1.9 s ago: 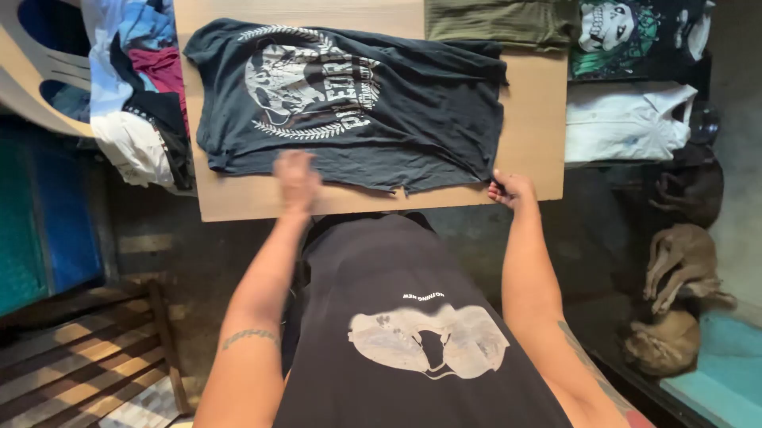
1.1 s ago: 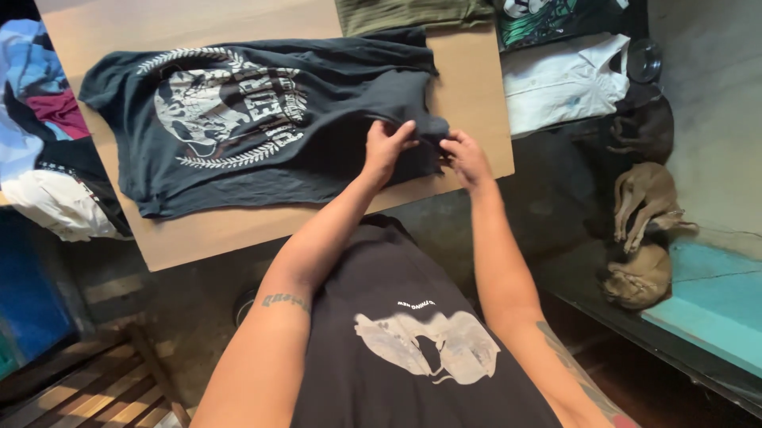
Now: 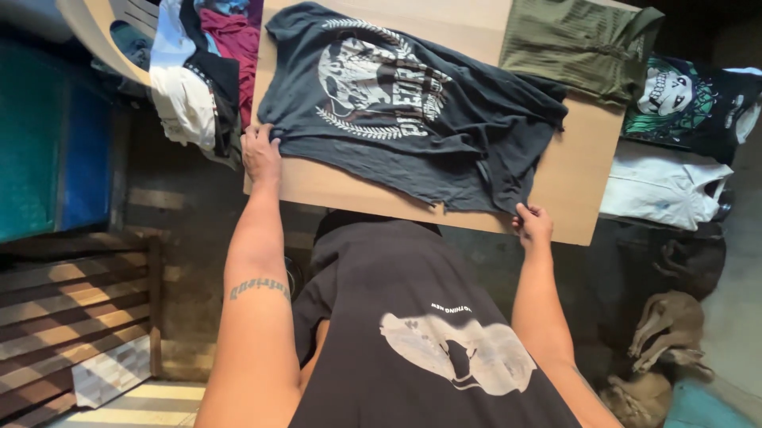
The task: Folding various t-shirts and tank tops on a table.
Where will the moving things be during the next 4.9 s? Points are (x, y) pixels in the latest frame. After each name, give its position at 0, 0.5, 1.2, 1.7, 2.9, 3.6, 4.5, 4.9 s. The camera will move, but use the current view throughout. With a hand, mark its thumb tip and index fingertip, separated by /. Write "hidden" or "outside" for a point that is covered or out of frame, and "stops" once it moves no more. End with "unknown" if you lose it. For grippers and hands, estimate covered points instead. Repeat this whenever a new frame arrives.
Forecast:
dark grey skull-print tank top: (407, 109) (394, 136) (460, 100) (459, 112) (408, 119) (414, 119) (423, 137) (417, 138)
left hand: (276, 140)/(267, 125) (186, 108)/(186, 93) outside (239, 126)/(251, 106) (264, 141)/(255, 137) (259, 136)/(253, 136) (301, 65)/(290, 39) (294, 60)/(293, 49)
right hand: (519, 204)/(526, 205) (620, 216)/(619, 216) outside (626, 254)/(638, 243) (536, 190)/(548, 184) (551, 175)/(562, 173) (534, 111)/(548, 87) (544, 123)/(547, 112)

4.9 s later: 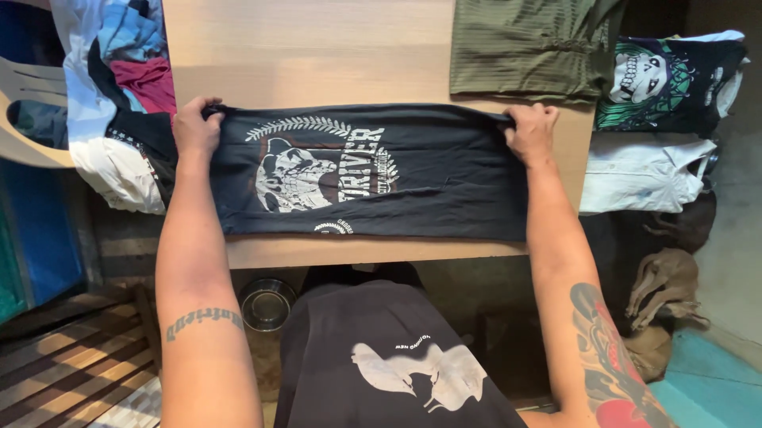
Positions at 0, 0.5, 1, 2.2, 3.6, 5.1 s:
dark grey skull-print tank top: (371, 170) (372, 176) (365, 192) (295, 200) (456, 219) (541, 58)
left hand: (221, 113)/(216, 102) (209, 124)/(206, 115) (214, 180)/(220, 171) (206, 171)/(263, 173) (473, 238)/(489, 216) (429, 157)/(433, 148)
right hand: (505, 127)/(507, 115) (545, 147)/(549, 143) (527, 210)/(523, 188) (267, 235)/(279, 178) (482, 209)/(470, 195) (467, 153)/(464, 142)

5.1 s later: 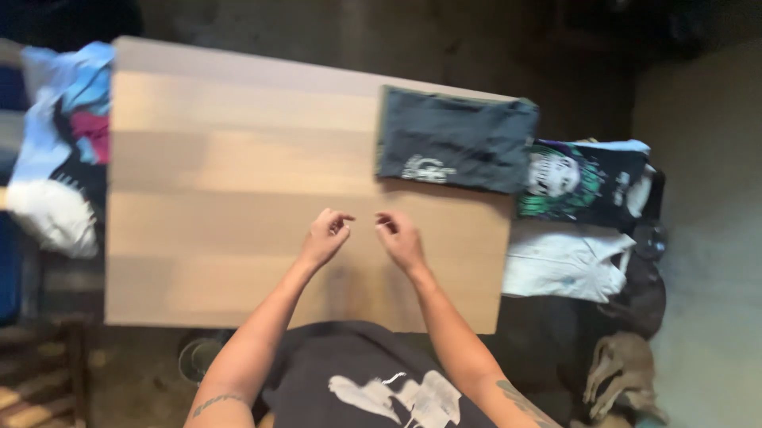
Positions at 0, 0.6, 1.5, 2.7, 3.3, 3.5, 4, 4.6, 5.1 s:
white coffin-print t-shirt: (54, 216) (54, 216) outside (294, 243) (317, 221) (325, 240) (329, 291) (360, 177) (340, 209)
left hand: (345, 226)/(351, 218) (81, 267)/(86, 258) outside (155, 209)/(122, 195) (285, 292)/(280, 290) (272, 313)/(271, 304) (188, 358)/(207, 338) (21, 95)/(26, 95) (163, 300)/(175, 282)
right hand: (379, 226)/(378, 215) (81, 295)/(76, 279) (51, 280)/(55, 265) (354, 224)/(354, 204) (325, 278)/(313, 256) (318, 289)/(298, 272) (452, 323)/(444, 307) (588, 226)/(586, 215) (447, 308)/(440, 297)

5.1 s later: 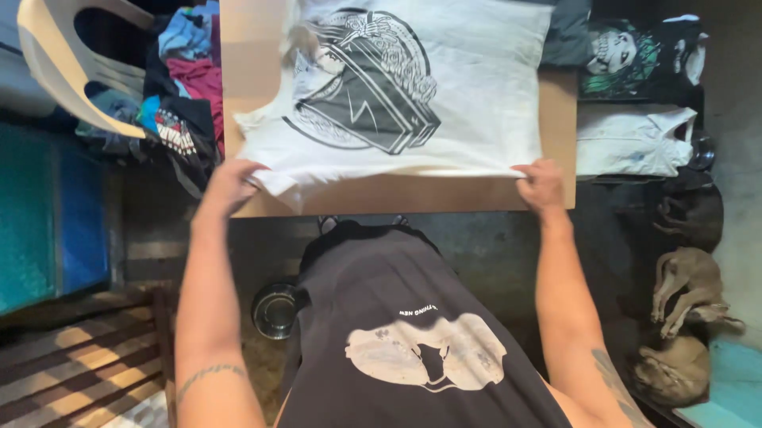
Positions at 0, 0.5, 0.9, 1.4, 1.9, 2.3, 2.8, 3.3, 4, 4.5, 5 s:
white coffin-print t-shirt: (405, 95) (400, 115) (398, 113) (383, 111) (376, 117) (379, 123) (389, 109) (386, 113) (382, 122) (397, 116) (396, 113)
left hand: (255, 187)/(265, 168) (276, 221)/(286, 204) (340, 144)/(352, 129) (231, 156)/(204, 146) (293, 197)/(307, 169) (265, 236)/(280, 210) (257, 137)/(236, 121) (248, 177)/(241, 182) (295, 145)/(294, 130) (306, 111)/(304, 105) (287, 93)/(289, 90)
right hand: (519, 180)/(512, 169) (512, 214)/(509, 204) (467, 196)/(467, 189) (473, 201)/(480, 192) (499, 210)/(497, 201) (518, 229)/(504, 215) (529, 156)/(536, 148) (520, 177)/(529, 178) (351, 188)/(352, 176) (331, 170)/(334, 163) (366, 114)/(368, 114)

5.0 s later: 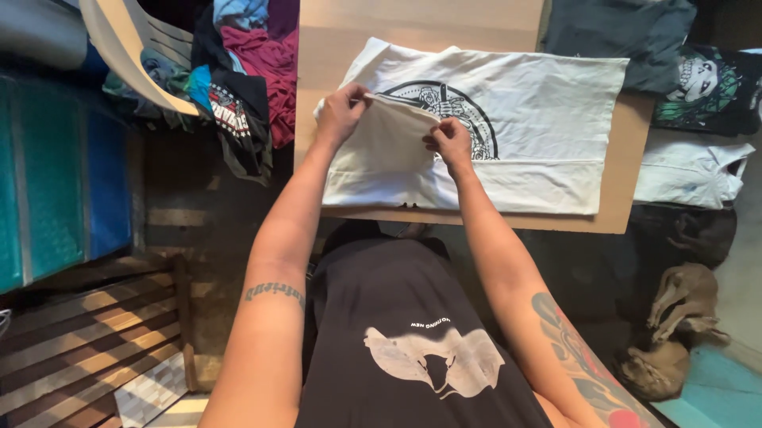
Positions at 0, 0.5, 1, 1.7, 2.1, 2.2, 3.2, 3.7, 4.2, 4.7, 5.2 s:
white coffin-print t-shirt: (470, 133) (478, 138) (468, 141) (451, 134) (451, 131) (452, 132) (435, 165) (436, 167) (447, 162) (443, 166) (419, 164)
left hand: (366, 100)/(368, 96) (369, 142)/(367, 135) (362, 165)/(349, 157) (352, 69)/(340, 45) (329, 40)/(322, 43) (315, 36)/(310, 41) (301, 169)/(302, 168) (322, 161)/(319, 158) (313, 117)/(301, 114) (355, 154)/(358, 141) (399, 190)/(398, 159)
right hand: (433, 127)/(435, 126) (445, 152)/(448, 146) (422, 166)/(433, 156) (577, 88)/(588, 63) (597, 74)/(597, 70) (607, 82)/(608, 78) (564, 200)/(563, 196) (396, 157)/(403, 151) (412, 173)/(415, 169) (461, 183)/(464, 177) (545, 180)/(572, 179)

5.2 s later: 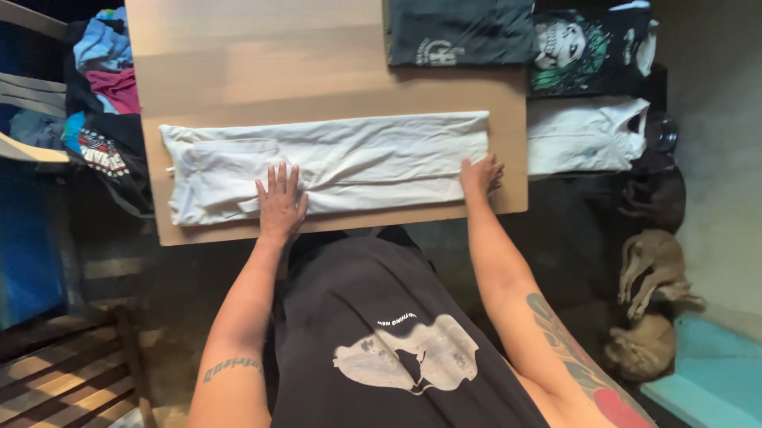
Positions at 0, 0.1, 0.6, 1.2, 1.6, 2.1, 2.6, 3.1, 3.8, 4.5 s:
white coffin-print t-shirt: (327, 166) (325, 166) (345, 160) (299, 165) (301, 170) (296, 167) (278, 174) (437, 134) (506, 20) outside
left hand: (309, 197)/(298, 165) (312, 196)/(301, 164) (333, 185)/(300, 159) (232, 157)/(268, 144) (249, 187)/(238, 156) (230, 166)/(221, 158) (348, 171)/(328, 161) (421, 112)/(434, 120) (438, 33)/(431, 11) (423, 78)/(424, 65)
right hand: (465, 159)/(492, 153) (457, 158)/(482, 153) (490, 131)/(490, 119) (280, 175)/(288, 150) (368, 173)/(379, 162) (371, 183)/(386, 175) (329, 207)/(334, 178) (485, 124)/(455, 128) (565, 39)/(561, 23) (438, 77)/(439, 61)

